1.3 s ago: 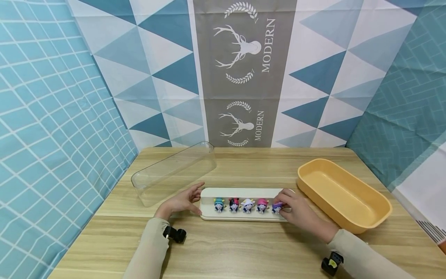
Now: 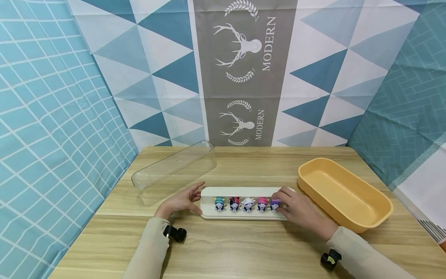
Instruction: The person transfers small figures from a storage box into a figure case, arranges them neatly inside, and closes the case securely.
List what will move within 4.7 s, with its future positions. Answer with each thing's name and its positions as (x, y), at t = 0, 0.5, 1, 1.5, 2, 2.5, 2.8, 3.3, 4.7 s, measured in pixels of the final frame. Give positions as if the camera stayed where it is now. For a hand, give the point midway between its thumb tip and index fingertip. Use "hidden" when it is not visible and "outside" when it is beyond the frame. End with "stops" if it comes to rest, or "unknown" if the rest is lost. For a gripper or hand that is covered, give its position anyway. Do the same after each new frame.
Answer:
right hand: (271, 206) (280, 199) (287, 197) (289, 202) (293, 203) stops

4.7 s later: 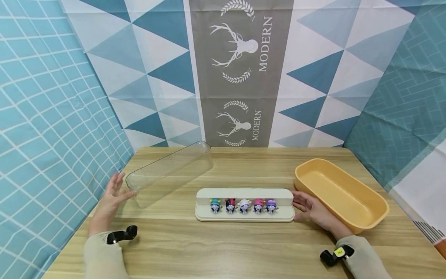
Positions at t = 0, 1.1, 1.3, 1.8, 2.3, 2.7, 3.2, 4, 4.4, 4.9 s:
clear plastic case cover: (170, 174) (173, 172) (172, 171) (179, 162) (202, 157) (221, 164) (239, 178) (246, 185) (247, 190) (245, 193)
left hand: (118, 182) (140, 184) (139, 182) (145, 175) (162, 167) (176, 169) (192, 177) (201, 183) (203, 187) (203, 190)

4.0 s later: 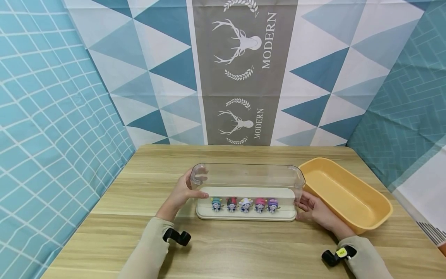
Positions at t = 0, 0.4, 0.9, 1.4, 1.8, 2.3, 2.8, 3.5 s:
clear plastic case cover: (247, 184) (248, 189) (247, 192) (246, 195) stops
left hand: (203, 181) (204, 185) (204, 189) (202, 194) (203, 195) (201, 194) (200, 197) (200, 197)

